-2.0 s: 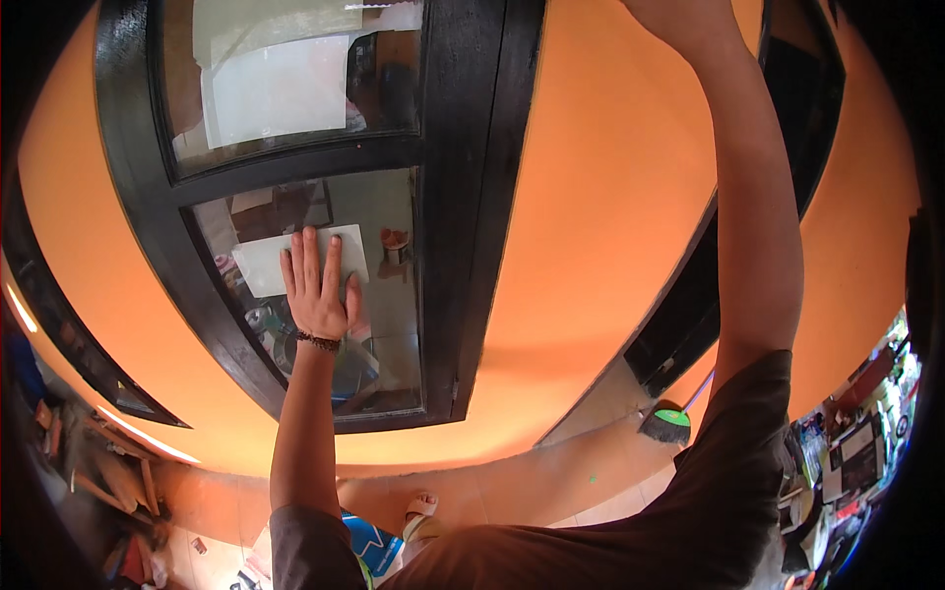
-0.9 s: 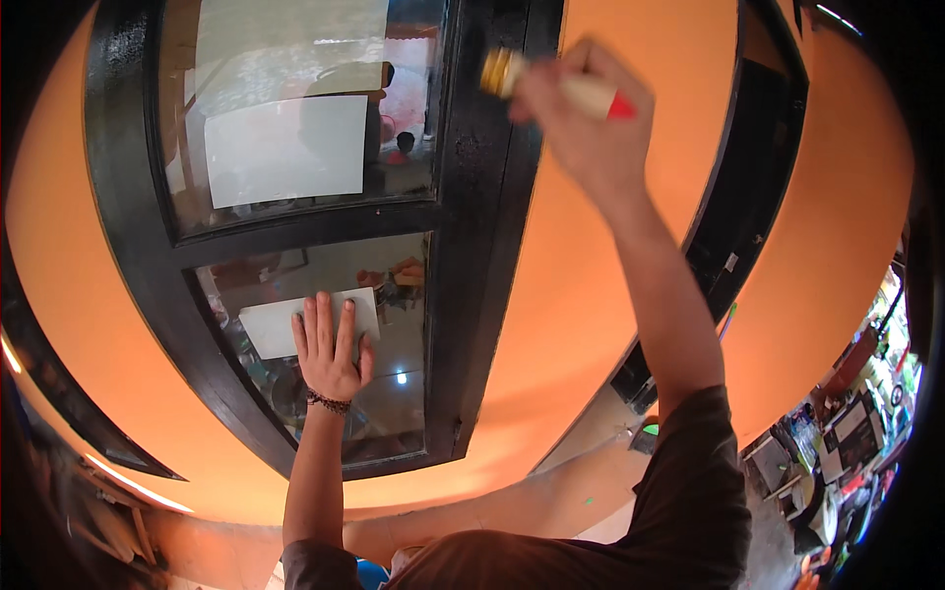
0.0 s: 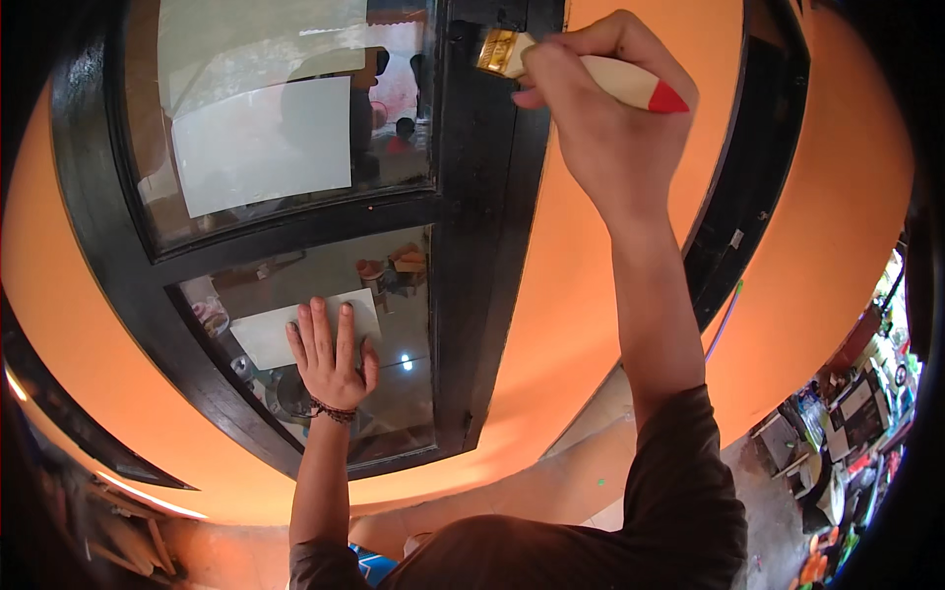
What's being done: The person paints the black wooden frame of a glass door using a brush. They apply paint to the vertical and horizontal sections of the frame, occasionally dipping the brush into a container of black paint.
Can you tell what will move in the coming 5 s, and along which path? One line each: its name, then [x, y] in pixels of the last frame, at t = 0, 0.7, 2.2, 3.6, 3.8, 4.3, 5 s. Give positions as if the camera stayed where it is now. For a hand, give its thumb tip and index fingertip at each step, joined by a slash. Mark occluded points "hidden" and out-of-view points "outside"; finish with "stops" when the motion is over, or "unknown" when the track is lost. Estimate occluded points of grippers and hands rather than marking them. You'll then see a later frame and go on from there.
wooden paintbrush with red tip: [549, 62] outside [499, 257] [467, 331] [509, 220] [502, 228] [474, 262]
right hand: [528, 56]/[561, 66] outside/[606, 3] [518, 290]/[516, 280] [485, 355]/[485, 345] [501, 245]/[512, 235] [498, 252]/[517, 258] [478, 282]/[489, 280]

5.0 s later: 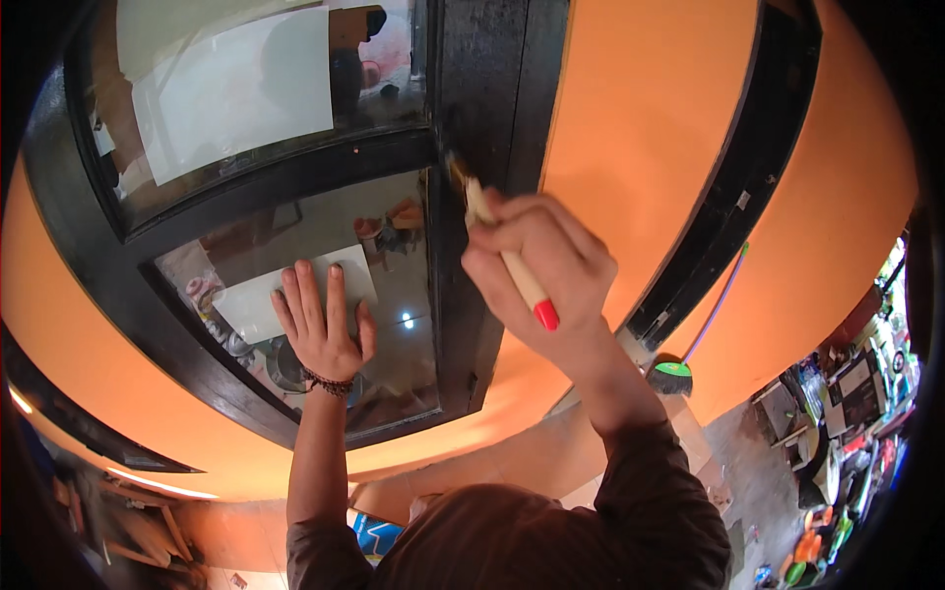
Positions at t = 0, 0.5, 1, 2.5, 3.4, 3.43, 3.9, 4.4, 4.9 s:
wooden paintbrush with red tip: [481, 211] [480, 340] [607, 128] [486, 280] [484, 328] [484, 331] [505, 235] [518, 280] [475, 255]
right hand: [486, 234]/[500, 231] [481, 354]/[491, 353] [583, 151]/[578, 149] [484, 296]/[500, 301] [477, 338]/[490, 342] [477, 342]/[489, 345] [496, 267]/[502, 265] [510, 309]/[519, 305] [472, 303]/[468, 290]

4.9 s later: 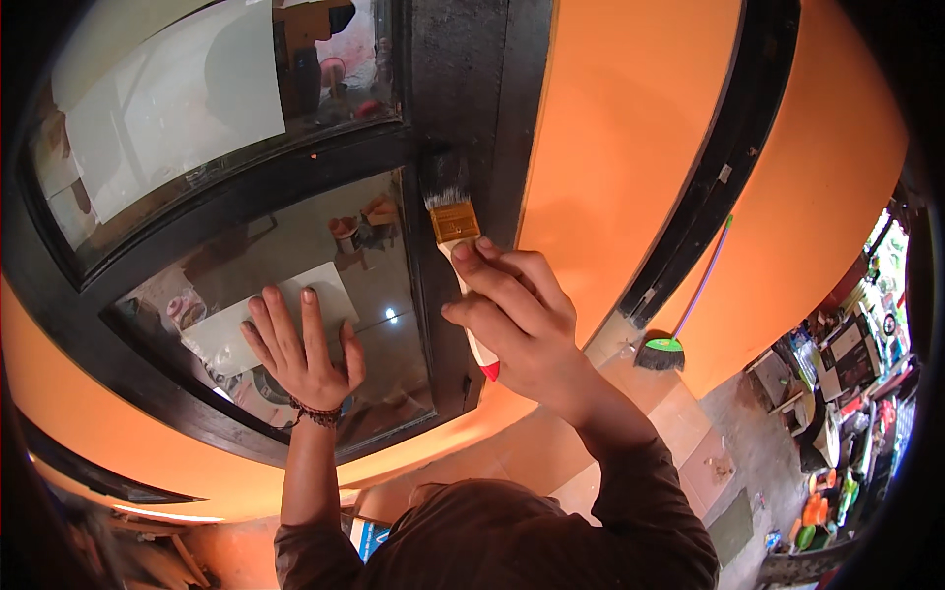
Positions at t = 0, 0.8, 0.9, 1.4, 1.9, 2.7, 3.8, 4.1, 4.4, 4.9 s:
wooden paintbrush with red tip: [462, 258] [492, 238] [487, 267] [583, 47] [640, 43] outside [510, 326] [499, 323] [491, 356] [480, 292]
right hand: [463, 311]/[458, 299] [496, 283]/[500, 282] [494, 306]/[497, 307] [578, 133]/[593, 126] [627, 104]/[646, 98] [512, 13]/outside [505, 348]/[509, 358] [497, 346]/[506, 351] [493, 379]/[501, 377] [491, 337]/[497, 334]

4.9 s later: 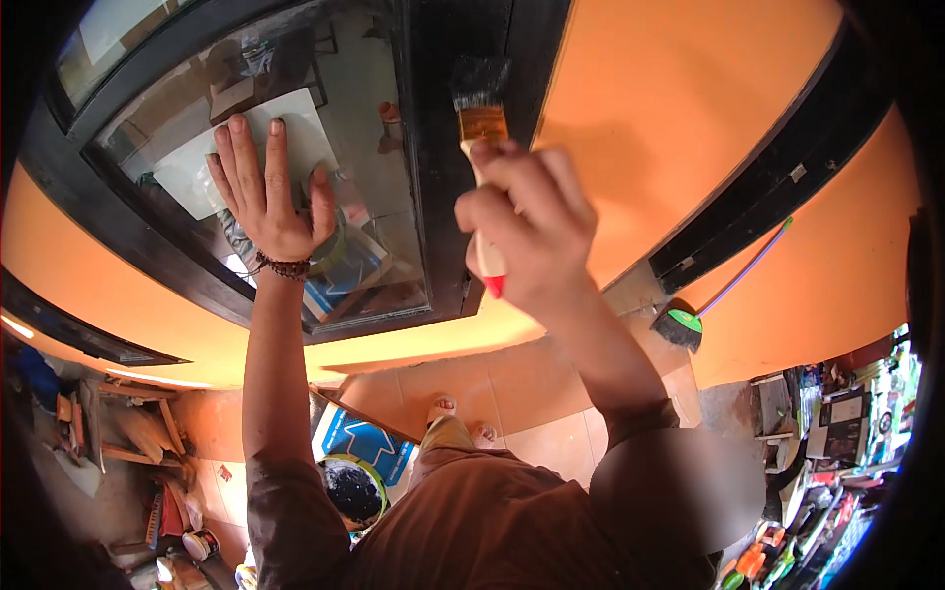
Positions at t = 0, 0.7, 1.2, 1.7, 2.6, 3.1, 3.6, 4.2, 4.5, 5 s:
wooden paintbrush with red tip: [484, 159] [521, 196] [510, 171] [512, 182] [489, 205] [453, 235] [458, 216] [483, 198] [476, 249] [466, 255]
right hand: [487, 218]/[492, 213] [512, 217]/[544, 221] [499, 198]/[532, 204] [493, 201]/[523, 202] [469, 229]/[483, 225] [455, 248]/[463, 247] [457, 232]/[464, 234] [460, 222]/[478, 235] [454, 250]/[471, 259] [462, 266]/[475, 273]

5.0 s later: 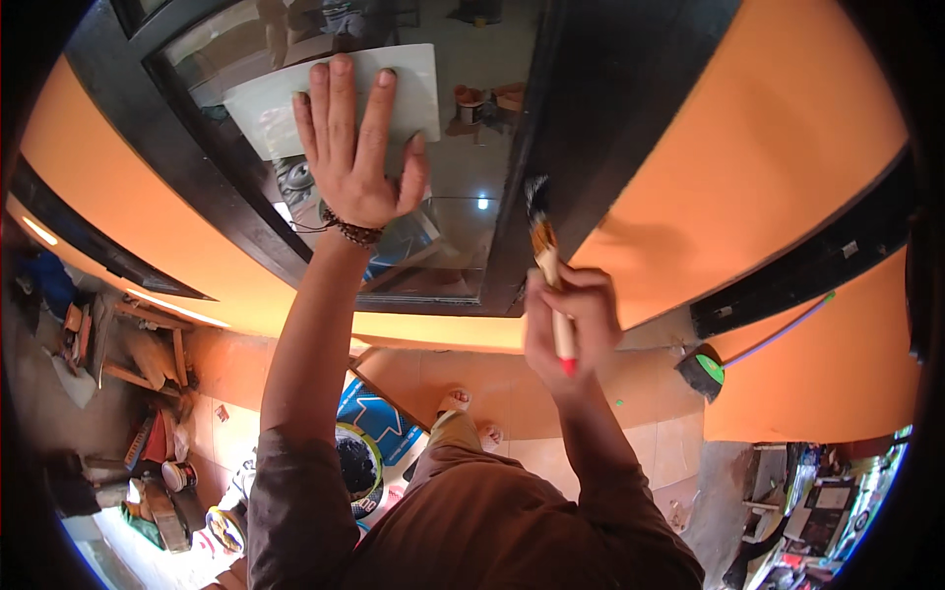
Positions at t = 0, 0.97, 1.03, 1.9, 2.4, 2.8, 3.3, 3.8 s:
wooden paintbrush with red tip: [548, 263] [560, 240] [545, 247] [548, 264] [579, 250] [602, 243] [637, 193] [581, 250]
right hand: [540, 272]/[555, 283] [538, 253]/[554, 258] [534, 263]/[543, 264] [526, 273]/[537, 271] [544, 256]/[564, 266] [567, 251]/[593, 256] [608, 206]/[631, 229] [571, 250]/[586, 266]

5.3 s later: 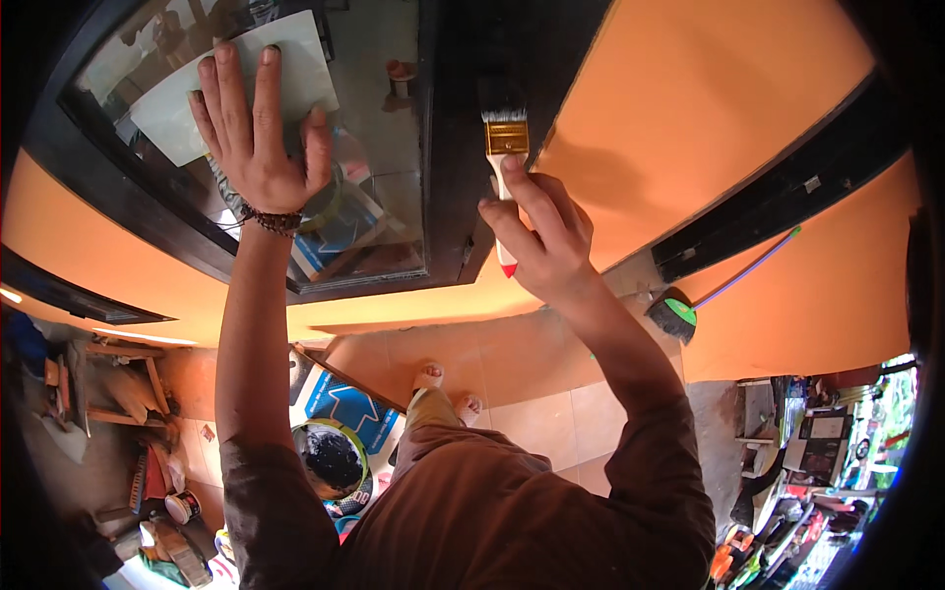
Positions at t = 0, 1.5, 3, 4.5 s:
wooden paintbrush with red tip: [506, 170] [593, 153] [495, 191] [475, 200]
right hand: [498, 199]/[500, 201] [561, 196]/[566, 189] [501, 226]/[498, 222] [469, 208]/[478, 209]

